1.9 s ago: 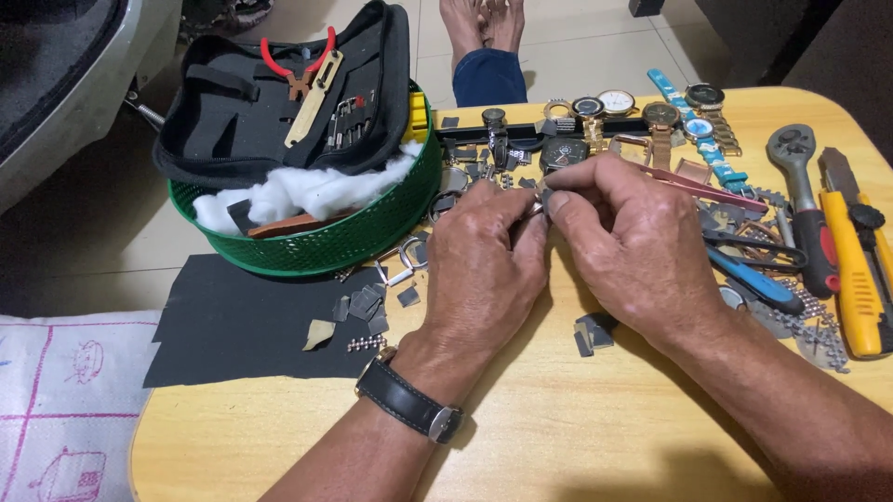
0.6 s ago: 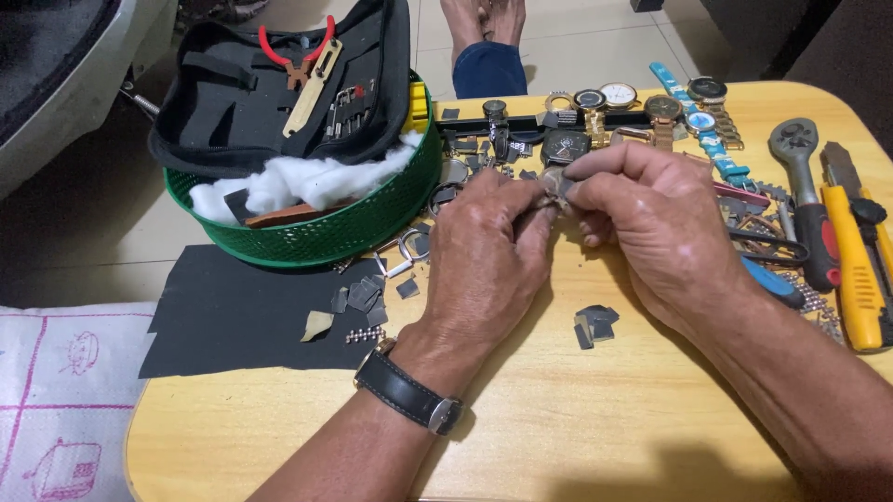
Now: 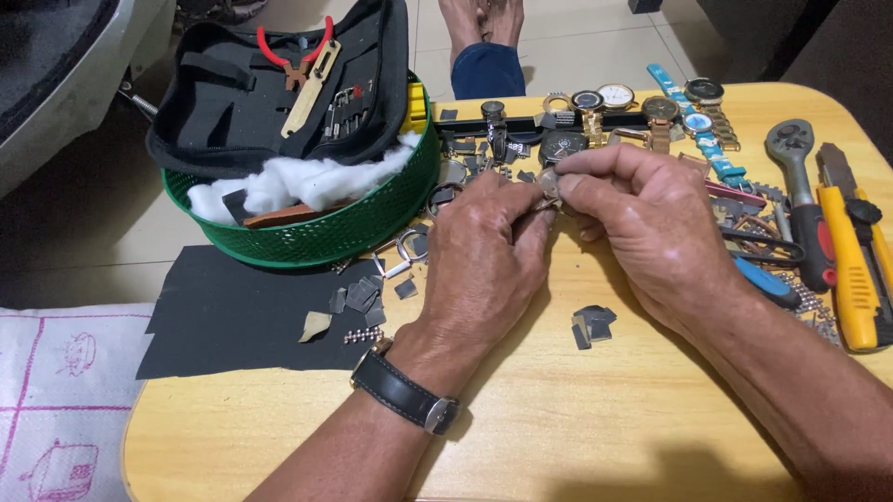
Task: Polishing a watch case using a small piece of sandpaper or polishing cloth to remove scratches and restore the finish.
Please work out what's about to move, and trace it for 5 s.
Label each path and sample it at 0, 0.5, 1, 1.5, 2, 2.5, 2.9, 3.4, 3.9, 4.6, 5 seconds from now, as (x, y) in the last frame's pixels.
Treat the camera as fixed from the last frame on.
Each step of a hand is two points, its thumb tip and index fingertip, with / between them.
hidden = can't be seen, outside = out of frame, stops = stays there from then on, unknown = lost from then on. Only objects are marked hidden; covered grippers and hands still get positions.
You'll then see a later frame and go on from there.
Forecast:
rose-gold watch case: (546, 205) (544, 205) (544, 210) (541, 208) (542, 206) (542, 207) (538, 205) (540, 204) (546, 206) (523, 191) (509, 201)
small gray sandpaper piece: (554, 184) (551, 189) (548, 193) (547, 192) (548, 189) (549, 190) (545, 191) (547, 190) (564, 183) (573, 153) (557, 171)
left hand: (546, 215)/(551, 196) (545, 216)/(550, 203) (551, 217)/(553, 209) (546, 214)/(552, 204) (546, 214)/(552, 198) (548, 216)/(551, 204) (545, 212)/(547, 199) (544, 211)/(547, 200) (547, 215)/(551, 204) (528, 193)/(521, 142) (540, 178)/(544, 181)
right hand: (559, 186)/(553, 169) (567, 193)/(551, 178) (565, 186)/(551, 178) (566, 188)/(549, 180) (566, 188)/(550, 179) (568, 188)/(553, 179) (569, 190)/(551, 181) (575, 188)/(552, 176) (583, 178)/(564, 168) (574, 165)/(574, 136) (555, 192)/(559, 163)

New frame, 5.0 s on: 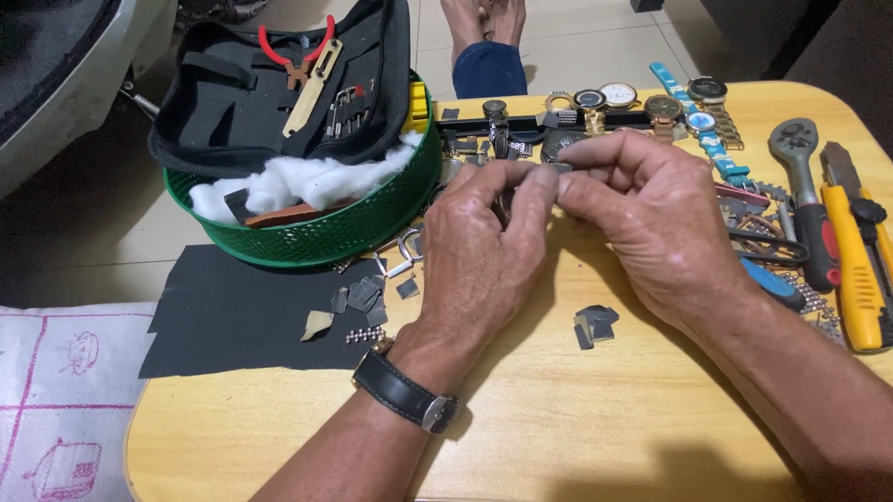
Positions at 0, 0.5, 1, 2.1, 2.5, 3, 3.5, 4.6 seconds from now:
rose-gold watch case: (511, 199) (540, 201) (544, 198) (538, 202) (536, 203) (538, 182) (536, 201) (538, 207)
small gray sandpaper piece: (560, 169) (547, 180) (552, 178) (531, 179) (530, 180) (560, 166) (548, 186) (553, 190)
left hand: (542, 176)/(546, 179) (528, 178)/(530, 201) (529, 186)/(536, 198) (519, 184)/(526, 230) (513, 184)/(516, 230) (541, 196)/(503, 113) (537, 210)/(542, 209) (539, 220)/(537, 216)
right hand: (557, 190)/(562, 161) (549, 192)/(548, 179) (558, 191)/(556, 175) (553, 201)/(534, 175) (540, 202)/(540, 177) (570, 169)/(566, 159) (557, 189)/(551, 178) (560, 191)/(556, 181)

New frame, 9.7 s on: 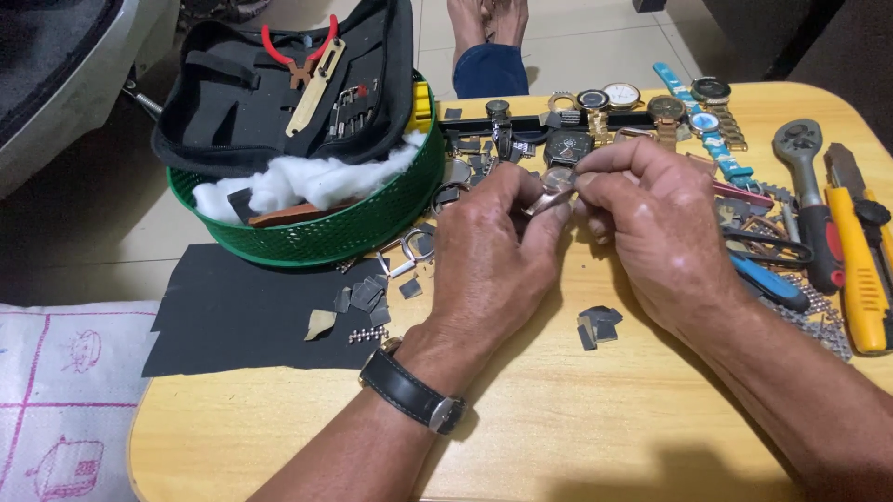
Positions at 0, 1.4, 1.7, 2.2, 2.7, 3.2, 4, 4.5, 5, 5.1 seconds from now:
rose-gold watch case: (548, 202) (552, 200) (553, 201) (542, 187) (554, 196) (544, 187) (570, 192) (561, 193) (557, 183) (562, 185)
left hand: (558, 209)/(544, 214) (562, 210)/(536, 220) (560, 212)/(543, 224) (552, 197)/(527, 212) (564, 205)/(536, 215) (550, 198)/(529, 210) (580, 195)/(588, 182) (567, 180)/(567, 203) (569, 188)/(575, 189) (572, 194)/(577, 185)
right hand: (581, 187)/(575, 176) (585, 181)/(580, 170) (583, 185)/(579, 173) (592, 177)/(584, 159) (583, 178)/(580, 161) (579, 196)/(568, 188) (606, 182)/(590, 166) (586, 187)/(574, 169) stops

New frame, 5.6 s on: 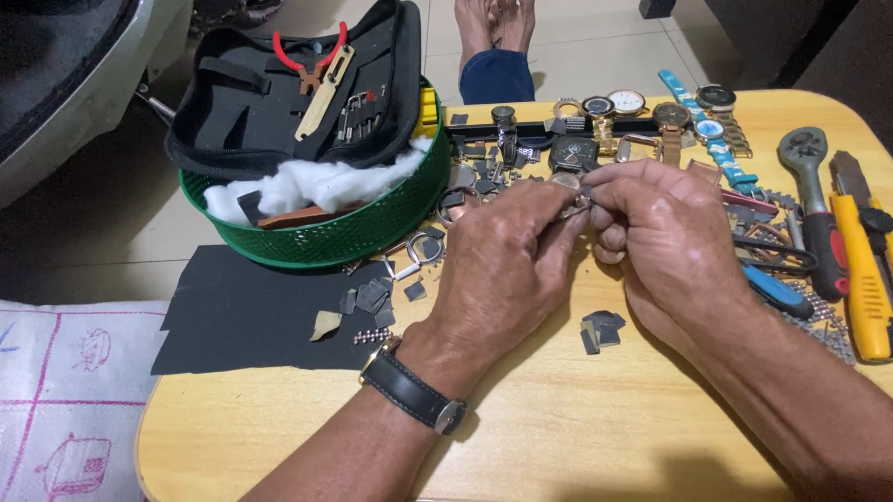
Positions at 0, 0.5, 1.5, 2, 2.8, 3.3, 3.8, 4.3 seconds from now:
rose-gold watch case: (571, 208) (555, 197) (555, 186) (564, 189) (563, 201) (560, 198) (557, 196) (559, 204)
left hand: (575, 217)/(575, 221) (558, 202)/(557, 208) (561, 184)/(552, 204) (566, 188)/(570, 197) (556, 175)/(557, 209) (575, 197)/(543, 212) (572, 198)/(534, 221) (571, 208)/(560, 218)
right hand: (598, 202)/(584, 183) (584, 208)/(575, 189) (591, 188)/(586, 174) (595, 184)/(580, 171) (600, 185)/(583, 175) (587, 184)/(575, 173) (588, 182)/(571, 171) (607, 183)/(576, 195)

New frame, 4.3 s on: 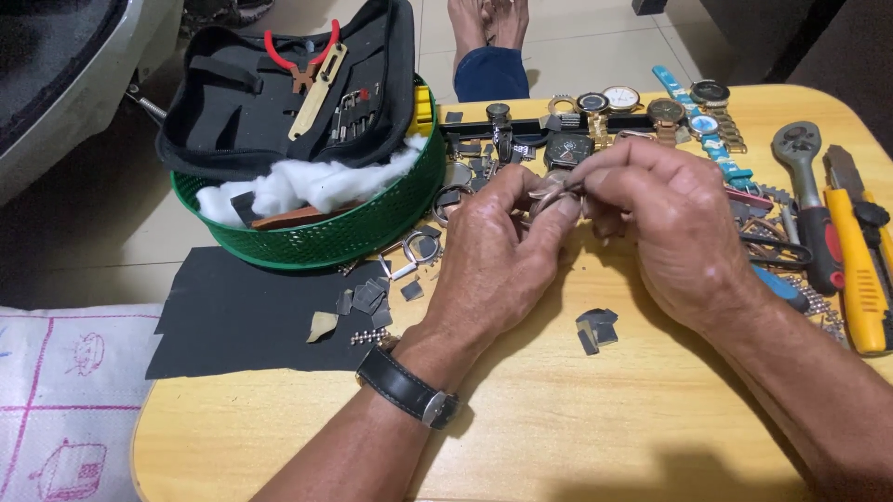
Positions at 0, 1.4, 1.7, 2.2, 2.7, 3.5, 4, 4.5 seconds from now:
small gray sandpaper piece: (576, 185) (576, 180) (566, 184) (567, 174) (556, 178) (570, 172) (561, 176) (588, 161)
left hand: (566, 203)/(556, 213) (574, 207)/(555, 215) (564, 214)/(552, 219) (566, 202)/(567, 197) (562, 195)/(566, 190) (572, 205)/(580, 188) (567, 202)/(573, 183) (566, 192)/(574, 181)
right hand: (602, 178)/(571, 191) (579, 175)/(558, 176) (576, 183)/(563, 185) (576, 168)/(562, 162) (566, 176)/(552, 162) (573, 171)/(568, 158) (573, 180)/(566, 165) (596, 153)/(595, 140)

